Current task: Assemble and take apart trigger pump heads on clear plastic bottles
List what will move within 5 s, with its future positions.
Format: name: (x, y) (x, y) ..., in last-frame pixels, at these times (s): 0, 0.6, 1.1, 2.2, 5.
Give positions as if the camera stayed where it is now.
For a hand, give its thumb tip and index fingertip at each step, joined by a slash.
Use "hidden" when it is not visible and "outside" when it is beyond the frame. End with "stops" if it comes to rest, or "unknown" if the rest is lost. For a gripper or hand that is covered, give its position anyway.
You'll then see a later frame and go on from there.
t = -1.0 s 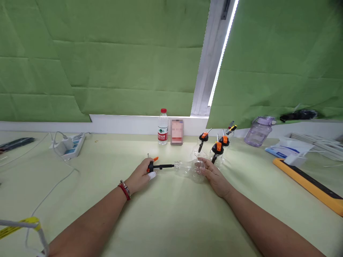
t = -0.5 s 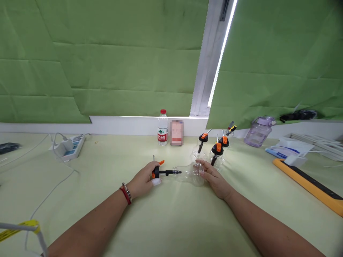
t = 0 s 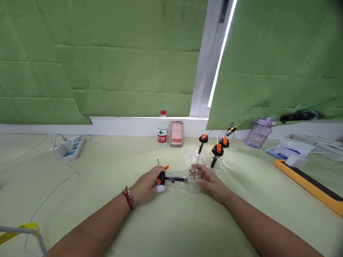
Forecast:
left hand: (164, 188)/(167, 173) (165, 187)/(168, 175) (167, 176)/(166, 168) (171, 188)/(171, 174) (170, 187)/(169, 177)

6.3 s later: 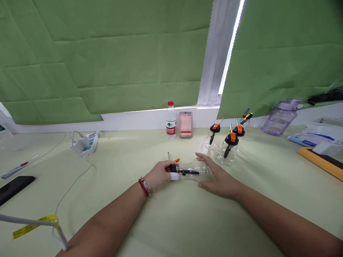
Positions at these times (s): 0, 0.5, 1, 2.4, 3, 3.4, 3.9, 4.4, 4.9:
right hand: (201, 183)/(198, 155) (202, 182)/(201, 157) (203, 169)/(198, 165) (209, 167)/(202, 155) (206, 166)/(198, 158) (208, 166)/(199, 156) (207, 164)/(198, 160) (207, 172)/(200, 154) (207, 164)/(198, 160)

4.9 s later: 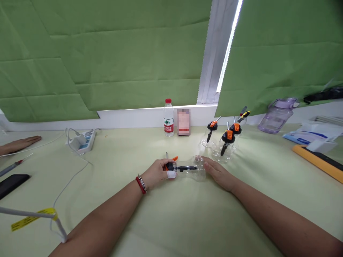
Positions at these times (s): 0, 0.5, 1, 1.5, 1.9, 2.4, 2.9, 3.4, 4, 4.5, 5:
right hand: (203, 162)/(195, 158) (202, 172)/(198, 152) (201, 165)/(194, 158) (201, 174)/(197, 153) (201, 163)/(193, 164) (201, 171)/(196, 155) (201, 170)/(196, 154) (200, 169)/(194, 158) (201, 176)/(197, 153) (204, 168)/(195, 156) (202, 174)/(198, 151)

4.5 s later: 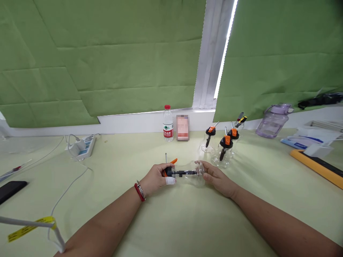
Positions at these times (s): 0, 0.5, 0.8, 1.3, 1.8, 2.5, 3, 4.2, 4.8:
right hand: (202, 173)/(194, 162) (201, 179)/(197, 156) (202, 174)/(195, 160) (200, 180)/(197, 156) (202, 176)/(195, 161) (201, 178)/(198, 155) (203, 176)/(197, 158) (202, 173)/(195, 159) (201, 177)/(197, 156)

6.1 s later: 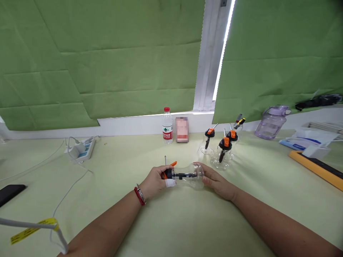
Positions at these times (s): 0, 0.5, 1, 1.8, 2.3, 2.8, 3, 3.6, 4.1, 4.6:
black and orange trigger pump head: (169, 173) (168, 172) (169, 174) (169, 174) (168, 173) (169, 174) (169, 174) (184, 170) (174, 171) (172, 172)
clear plastic bottle: (191, 176) (190, 174) (192, 176) (191, 175) (190, 175) (191, 176) (191, 176) (183, 189) (176, 191) (168, 204)
left hand: (178, 184)/(176, 170) (177, 182)/(175, 169) (178, 184)/(177, 170) (178, 183)/(176, 170) (177, 183)/(176, 170) (178, 183)/(176, 171) (178, 183)/(176, 172) (182, 183)/(182, 165) (180, 193)/(181, 169) (167, 191)/(178, 180)
right hand: (202, 177)/(194, 164) (201, 181)/(196, 159) (202, 172)/(192, 166) (202, 174)/(196, 160) (201, 181)/(195, 162) (201, 180)/(195, 164) (201, 180)/(195, 165) (189, 202)/(184, 178) (190, 199)/(183, 180) (198, 169)/(198, 179)

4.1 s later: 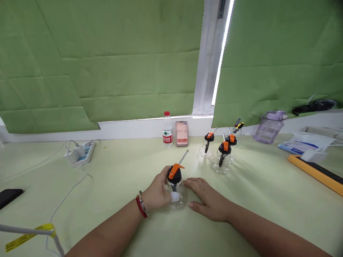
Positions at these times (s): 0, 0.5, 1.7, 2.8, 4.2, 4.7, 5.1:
black and orange trigger pump head: (174, 175) (172, 176) (164, 176) (164, 176) (159, 168) (163, 175) (161, 175)
clear plastic bottle: (176, 196) (168, 208) (161, 199) (160, 199) (170, 186) (184, 178) (180, 178)
left hand: (181, 197)/(182, 172) (167, 195)/(178, 184) (168, 170)/(167, 169) (168, 170)/(167, 169) (160, 161)/(161, 164) (166, 166)/(165, 171) (164, 161)/(162, 173)
right hand: (191, 203)/(184, 184) (198, 173)/(199, 183) (185, 168)/(186, 172) (186, 170)/(187, 170) (190, 165)/(188, 175) (190, 168)/(188, 176) (188, 194)/(182, 162)

